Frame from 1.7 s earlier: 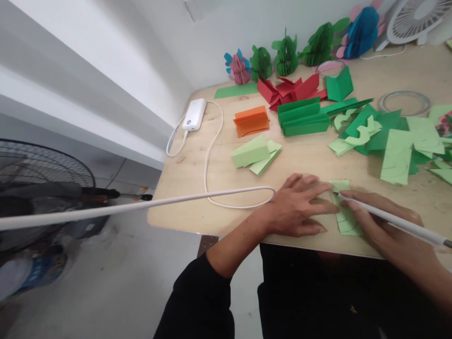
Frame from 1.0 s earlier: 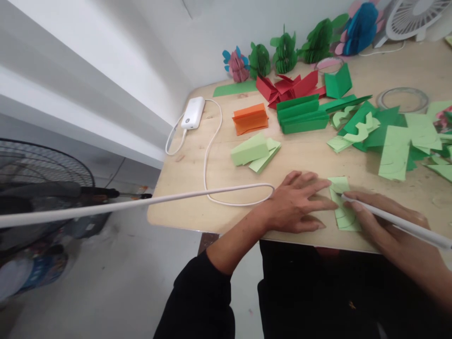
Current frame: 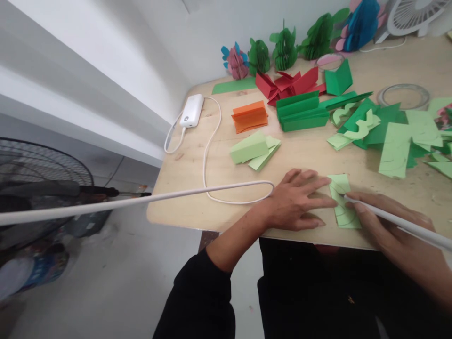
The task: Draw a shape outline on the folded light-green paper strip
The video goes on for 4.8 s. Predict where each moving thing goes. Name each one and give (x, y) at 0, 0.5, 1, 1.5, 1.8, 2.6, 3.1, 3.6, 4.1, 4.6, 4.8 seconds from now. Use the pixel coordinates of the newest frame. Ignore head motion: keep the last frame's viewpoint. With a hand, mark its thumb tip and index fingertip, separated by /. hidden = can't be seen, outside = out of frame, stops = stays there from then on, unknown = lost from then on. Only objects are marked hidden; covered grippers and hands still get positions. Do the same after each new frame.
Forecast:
white pen: (398, 221) (396, 215) (394, 215) (394, 212) (395, 212) (399, 212) (401, 211) (399, 210) (398, 209) (403, 212) (403, 211)
right hand: (358, 208)/(348, 199) (352, 205)/(344, 200) (351, 206)/(342, 200) (350, 203)/(341, 199) (350, 204)/(342, 199) (357, 204)/(348, 198) stops

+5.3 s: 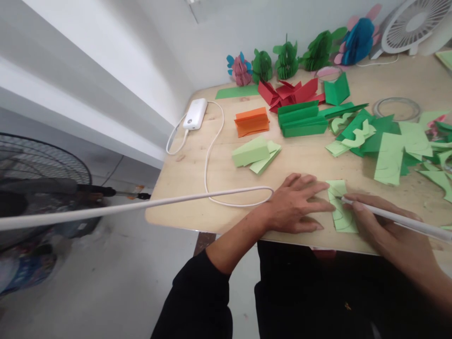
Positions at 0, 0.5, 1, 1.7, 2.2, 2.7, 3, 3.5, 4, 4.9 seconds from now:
white pen: (396, 218) (398, 220) (389, 259) (385, 259) (387, 259) (387, 259) (386, 258) (387, 259) (395, 253) (397, 236)
left hand: (322, 228)/(331, 210) (320, 227)/(331, 210) (320, 226)/(330, 209) (327, 240)/(334, 218) (325, 246)/(334, 225) (321, 246)/(332, 225) (325, 245)/(331, 223) (321, 244)/(333, 224) stops
right hand: (352, 205)/(346, 201) (357, 208)/(349, 202) (353, 229)/(343, 216) (352, 228)/(345, 212) (352, 228)/(345, 212) (353, 228)/(344, 212) (352, 229)/(341, 214) (352, 227)/(342, 214) (356, 227)/(345, 214) (351, 219)/(342, 214)

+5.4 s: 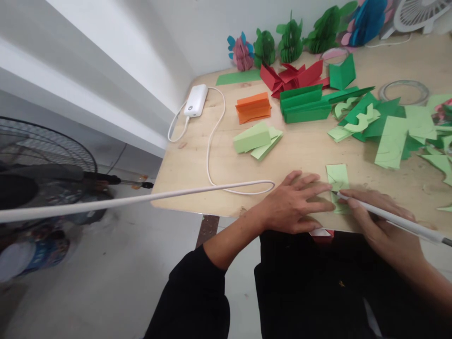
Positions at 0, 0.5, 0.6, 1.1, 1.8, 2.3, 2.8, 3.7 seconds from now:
white pen: (393, 218) (396, 220) (397, 221) (401, 225) (406, 229) (406, 230) (405, 228) (402, 230)
right hand: (350, 203)/(340, 197) (352, 205)/(343, 199) (354, 206)/(344, 198) (358, 208)/(348, 201) (361, 212)/(351, 204) (361, 213)/(351, 205) (361, 213)/(351, 205) (361, 212)/(349, 202)

